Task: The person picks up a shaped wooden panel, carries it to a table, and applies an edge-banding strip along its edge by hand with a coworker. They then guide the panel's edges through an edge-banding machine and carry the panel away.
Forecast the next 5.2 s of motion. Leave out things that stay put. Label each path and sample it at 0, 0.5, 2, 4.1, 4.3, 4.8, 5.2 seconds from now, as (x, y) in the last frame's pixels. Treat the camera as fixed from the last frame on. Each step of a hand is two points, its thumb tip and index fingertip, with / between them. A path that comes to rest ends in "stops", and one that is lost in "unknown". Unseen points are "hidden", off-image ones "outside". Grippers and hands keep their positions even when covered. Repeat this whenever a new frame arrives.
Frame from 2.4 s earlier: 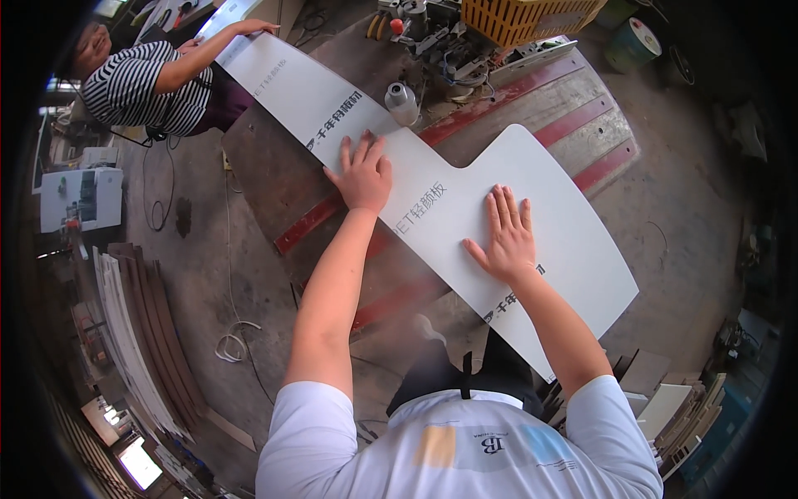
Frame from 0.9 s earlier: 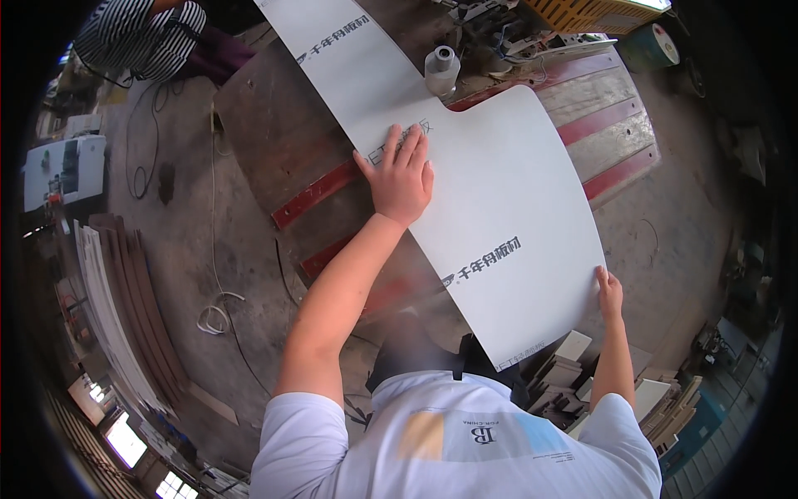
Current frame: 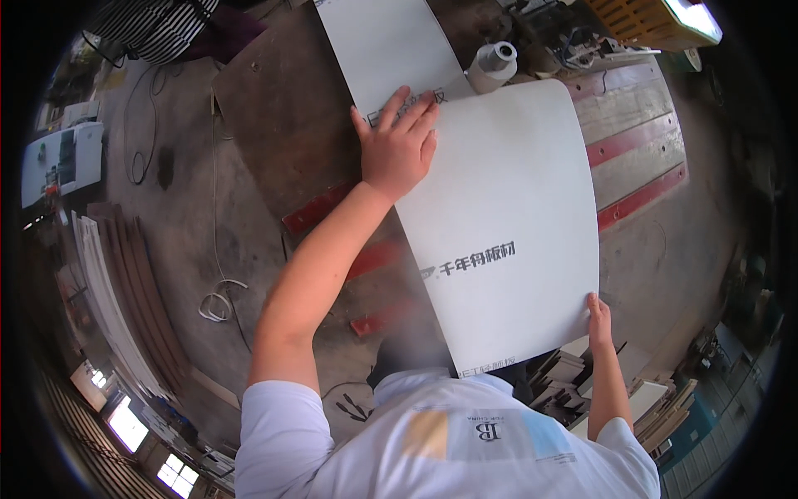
long white U-shaped wooden panel: (461, 181) (467, 192) (450, 190) (476, 161) (481, 154) (489, 147) (486, 126)
left hand: (431, 129)/(436, 107) (479, 111)/(475, 90) (446, 127)/(448, 104) unknown
right hand: (593, 290)/(580, 296) (577, 288)/(563, 295) (579, 261)/(570, 276) (587, 216)/(602, 182) (588, 208)/(601, 174) (587, 182)/(597, 148) (584, 165)/(590, 131)

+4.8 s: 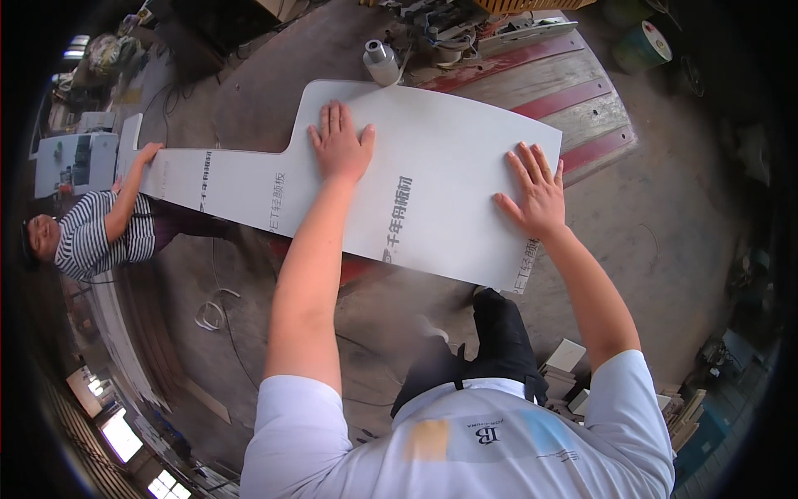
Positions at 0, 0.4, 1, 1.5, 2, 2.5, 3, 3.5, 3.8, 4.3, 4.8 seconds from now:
long white U-shaped wooden panel: (387, 185) (379, 166) (371, 163) (364, 167) (357, 165) (352, 165) (347, 164) (336, 162) (334, 162) (328, 166) (319, 151)
left hand: (373, 130)/(344, 107) (399, 218)/(381, 178) (408, 238)/(386, 188) (403, 245)/(383, 189) (395, 242)/(375, 189) (391, 237)/(369, 186) (388, 236)/(368, 185) (381, 233)/(362, 181) (375, 232)/(356, 180) (421, 228)/(395, 183) (427, 209)/(399, 159)
right hand: (503, 195)/(515, 153) (501, 174)/(508, 132) (490, 161)/(494, 119) (478, 153)/(481, 111) (466, 150)/(470, 107) (458, 144)/(459, 103) (452, 143)/(452, 103) (444, 143)/(446, 105) (434, 142)/(436, 104) unknown

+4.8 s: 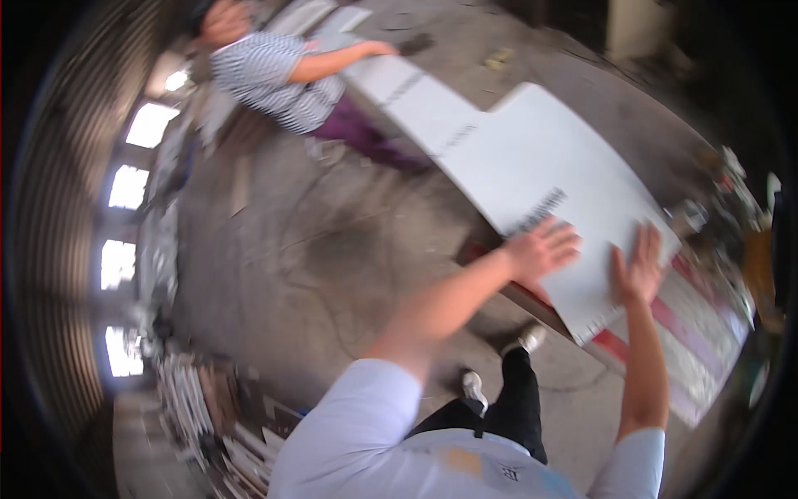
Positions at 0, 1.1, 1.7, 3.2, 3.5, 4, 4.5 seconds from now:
long white U-shaped wooden panel: (530, 168) (496, 133) (477, 130) (408, 98) (411, 103) (375, 86) (354, 68)
left hand: (550, 301)/(573, 247) (555, 259)/(563, 208) (418, 324)/(417, 316) (372, 150)/(380, 153) (385, 107)/(401, 108) (347, 85)/(374, 87) (350, 88)/(376, 88)
right hand: (619, 247)/(643, 222) (614, 199)/(633, 173) (523, 222)/(524, 212) (442, 107)/(461, 113) (445, 112)/(467, 120) (426, 115)/(453, 118) (399, 159)/(413, 167)

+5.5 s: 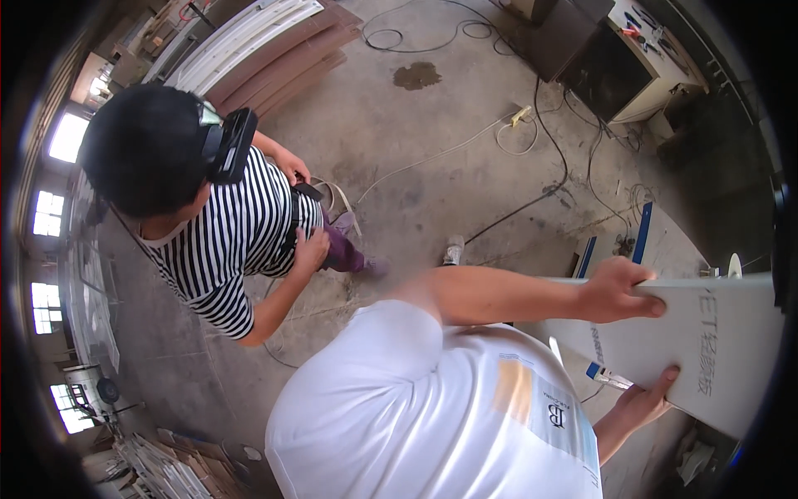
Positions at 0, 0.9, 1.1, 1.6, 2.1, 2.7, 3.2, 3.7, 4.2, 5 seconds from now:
long white U-shaped wooden panel: (673, 339) (615, 236) (604, 243) (621, 202) (638, 192) (647, 201) (648, 218) (638, 223) (652, 252) (608, 314)
left hand: (656, 314)/(643, 299) (574, 175)/(584, 187) (579, 183)/(583, 183) (607, 132)/(607, 143) (652, 148)/(647, 155) (659, 147)/(655, 157) (662, 143)/(656, 153) (659, 148)/(651, 156) (648, 201)/(643, 198) (610, 316)/(615, 348)
right hand: (671, 370)/(685, 356) (682, 350)/(680, 335) (664, 356)/(664, 345) (656, 306)/(653, 294) (642, 290)/(639, 281) (639, 266)/(635, 258) (642, 247)/(627, 239) (627, 241)/(618, 237) (567, 306)/(561, 295) (563, 329)/(554, 326)

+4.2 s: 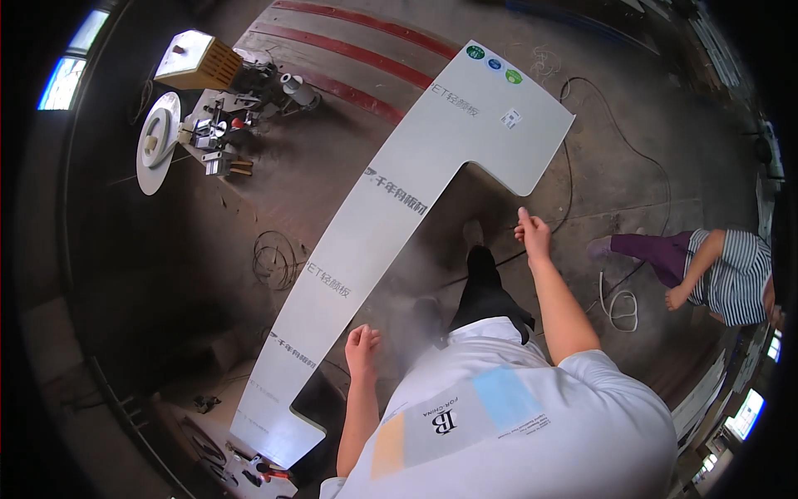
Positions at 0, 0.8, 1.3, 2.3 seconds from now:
long white U-shaped wooden panel: (349, 249) (447, 177) (443, 169) (433, 162)
left hand: (365, 327)/(369, 326) (461, 180)/(455, 130) (455, 172)/(457, 132) (457, 184)/(464, 148)
right hand: (520, 208)/(517, 219) (533, 182)/(526, 182) (529, 184)/(523, 181) (524, 181)/(517, 180)

